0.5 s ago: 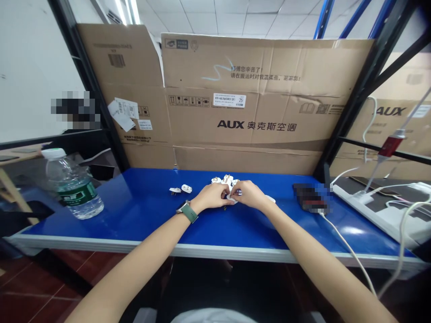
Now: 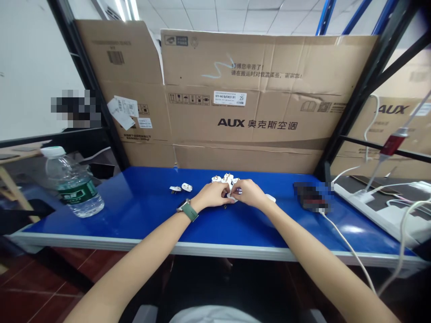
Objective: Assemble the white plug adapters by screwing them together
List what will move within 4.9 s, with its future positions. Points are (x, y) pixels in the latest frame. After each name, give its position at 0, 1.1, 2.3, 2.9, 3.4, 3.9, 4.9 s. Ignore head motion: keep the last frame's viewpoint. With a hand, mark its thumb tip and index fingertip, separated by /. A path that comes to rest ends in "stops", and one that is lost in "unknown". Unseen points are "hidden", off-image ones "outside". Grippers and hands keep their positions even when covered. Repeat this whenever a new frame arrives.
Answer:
right hand: (235, 195)/(231, 195) (245, 168)/(244, 169) (241, 170)/(241, 171) (242, 170)/(242, 170) (239, 171)/(241, 170) (236, 178)/(232, 170) (238, 176)/(234, 175)

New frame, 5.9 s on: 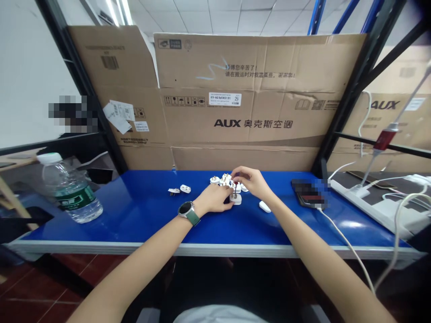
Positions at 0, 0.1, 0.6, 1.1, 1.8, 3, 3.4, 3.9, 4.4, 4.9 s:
small screwdriver: (236, 186) (236, 186) (236, 185) hidden hidden (258, 193) hidden hidden hidden hidden
white plug adapter: (236, 199) (236, 198) (235, 199) (220, 187) (216, 187) hidden hidden hidden hidden hidden
white plug base with pins: (185, 188) (185, 188) (185, 188) (185, 188) hidden (223, 187) (222, 188) (225, 185) stops
white plug cover: hidden hidden hidden (267, 197) (261, 187) (241, 175) (230, 187) stops
left hand: (233, 202)/(231, 197) (233, 203)/(231, 196) (233, 203)/(231, 197) (220, 191)/(216, 188) (209, 182)/(200, 178) (229, 194)/(227, 187) (233, 200)/(228, 190) (234, 192)/(228, 188) (232, 186)/(229, 188) (231, 188)/(227, 186)
right hand: (234, 178)/(232, 177) (234, 178)/(232, 177) (233, 178)/(233, 175) (254, 168)/(253, 170) (257, 190)/(259, 186) (242, 171)/(237, 175) (226, 195)/(229, 185) (226, 186)/(227, 184) (231, 190)/(227, 186) (229, 190)/(228, 192)

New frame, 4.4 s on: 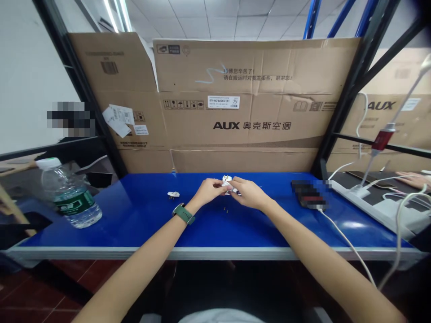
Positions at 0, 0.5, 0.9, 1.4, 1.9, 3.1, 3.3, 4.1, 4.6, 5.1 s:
white plug base with pins: (226, 188) (226, 188) (226, 189) (224, 185) (221, 193) (235, 200) stops
white plug cover: (228, 186) (228, 186) (227, 186) (226, 188) (221, 196) (234, 204) stops
left hand: (232, 187)/(229, 189) (231, 190)/(227, 188) (231, 185)/(223, 188) (225, 179)/(222, 181) (224, 188)/(221, 191) (233, 206)/(232, 199) (237, 209)/(234, 197) (238, 208)/(232, 201) stops
right hand: (231, 192)/(227, 188) (229, 192)/(228, 194) (228, 189)/(228, 189) (231, 187)/(231, 186) (229, 212)/(227, 214) (234, 195)/(231, 196) (236, 197)/(232, 198) (240, 202)/(233, 202) stops

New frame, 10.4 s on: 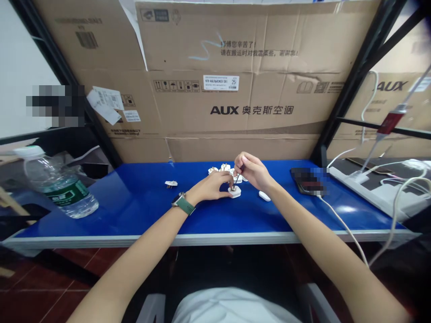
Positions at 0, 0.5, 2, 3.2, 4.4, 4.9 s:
white plug base with pins: (234, 190) (234, 190) (235, 190) (235, 190) (220, 174) (202, 166)
white plug cover: (235, 194) (235, 194) (235, 194) (235, 194) hidden (203, 168)
left hand: (234, 196)/(232, 190) (237, 198)/(233, 188) (237, 197)/(233, 189) (237, 198)/(231, 189) (221, 181)/(222, 177) (202, 170)/(199, 167)
right hand: (243, 157)/(243, 167) (240, 160)/(239, 170) (237, 160)/(237, 169) (234, 167)/(227, 166) (249, 156)/(245, 159) (262, 198)/(261, 190)

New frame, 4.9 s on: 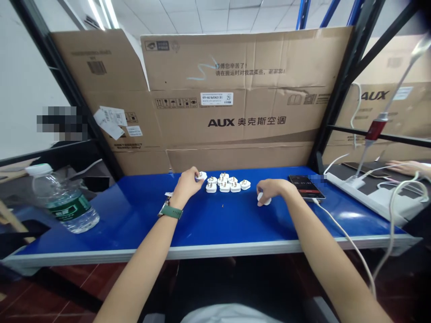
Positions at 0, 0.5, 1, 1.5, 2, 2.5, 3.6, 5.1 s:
white plug base with pins: (201, 176) (205, 186) (206, 185) (206, 185) (206, 185) hidden hidden hidden
white plug base with pins: (169, 194) (169, 194) (175, 194) (179, 192) (218, 184) (223, 188) (225, 183) (233, 198)
white plug cover: (201, 179) (205, 188) (206, 188) (206, 188) (206, 188) hidden hidden hidden
white plug cover: (263, 198) (247, 185) (245, 178) (241, 182) (231, 181) (225, 184) (227, 181) (233, 203)
left hand: (201, 180)/(199, 177) (204, 189)/(202, 183) (182, 197)/(172, 191) (182, 197)/(178, 193) (220, 192)/(219, 181) (229, 196)/(227, 186) (226, 187)/(225, 184) (229, 189)/(225, 192)
right hand: (261, 206)/(260, 198) (244, 186)/(242, 182) (242, 171)/(239, 177) (240, 190)/(236, 177) (230, 191)/(230, 177) (227, 193)/(228, 185) (232, 183)/(226, 181) (227, 190)/(225, 188)

